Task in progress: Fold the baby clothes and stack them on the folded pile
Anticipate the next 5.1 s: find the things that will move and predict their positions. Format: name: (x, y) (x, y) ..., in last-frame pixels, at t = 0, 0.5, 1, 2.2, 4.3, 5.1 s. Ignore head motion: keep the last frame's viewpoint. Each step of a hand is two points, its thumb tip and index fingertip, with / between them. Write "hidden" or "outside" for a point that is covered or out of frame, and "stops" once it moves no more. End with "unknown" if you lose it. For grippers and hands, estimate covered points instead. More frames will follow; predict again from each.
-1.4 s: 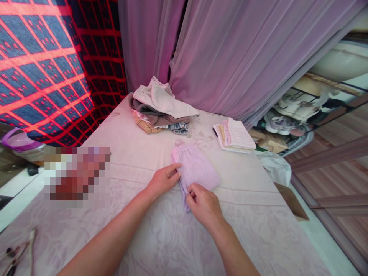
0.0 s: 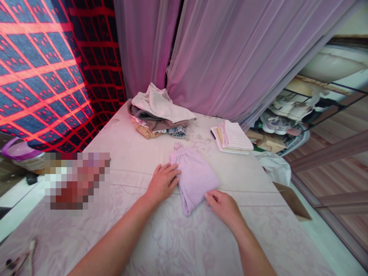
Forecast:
lilac baby pants: (193, 176) (193, 177) (193, 173) (240, 133) stops
left hand: (177, 179)/(182, 173) (177, 178)/(181, 173) (166, 166)/(169, 158) (162, 165)/(161, 157) (163, 166)/(163, 159) (163, 166)/(164, 159)
right hand: (204, 194)/(205, 201) (207, 189)/(207, 190) (205, 179)/(207, 178) (242, 142)/(244, 139) (241, 138)/(243, 133) (242, 138)/(243, 136)

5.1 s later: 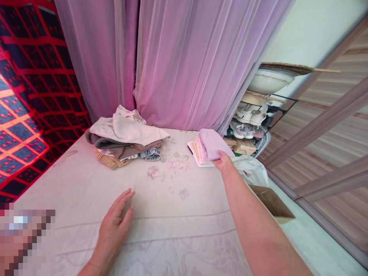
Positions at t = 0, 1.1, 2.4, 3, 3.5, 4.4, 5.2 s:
white ribbed baby pants: (129, 129) (129, 129) (122, 129) (154, 185) (160, 184) (183, 230) (200, 228)
left hand: (132, 205)/(134, 195) (130, 209)/(132, 196) (129, 205)/(133, 194) (122, 196)/(114, 184) (128, 193)/(126, 190) (152, 203)/(147, 189) (135, 228)/(135, 204)

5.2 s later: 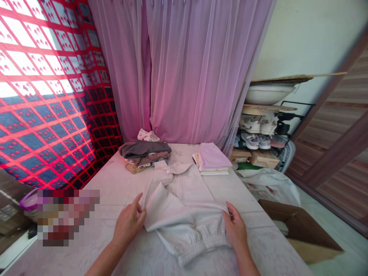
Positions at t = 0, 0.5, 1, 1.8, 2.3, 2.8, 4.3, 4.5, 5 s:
white ribbed baby pants: (185, 215) (187, 215) (172, 219) (174, 223) (177, 203) (175, 206) (187, 205) (185, 205) (183, 206)
left hand: (143, 211)/(144, 196) (163, 195)/(163, 194) unknown
right hand: (224, 210)/(225, 203) (223, 218)/(226, 205) (210, 220)/(212, 208) (220, 210)/(226, 201) (216, 185)/(221, 179) (215, 215)/(220, 207) (227, 189)/(229, 191) (224, 187)/(227, 185) (197, 237)/(192, 211)

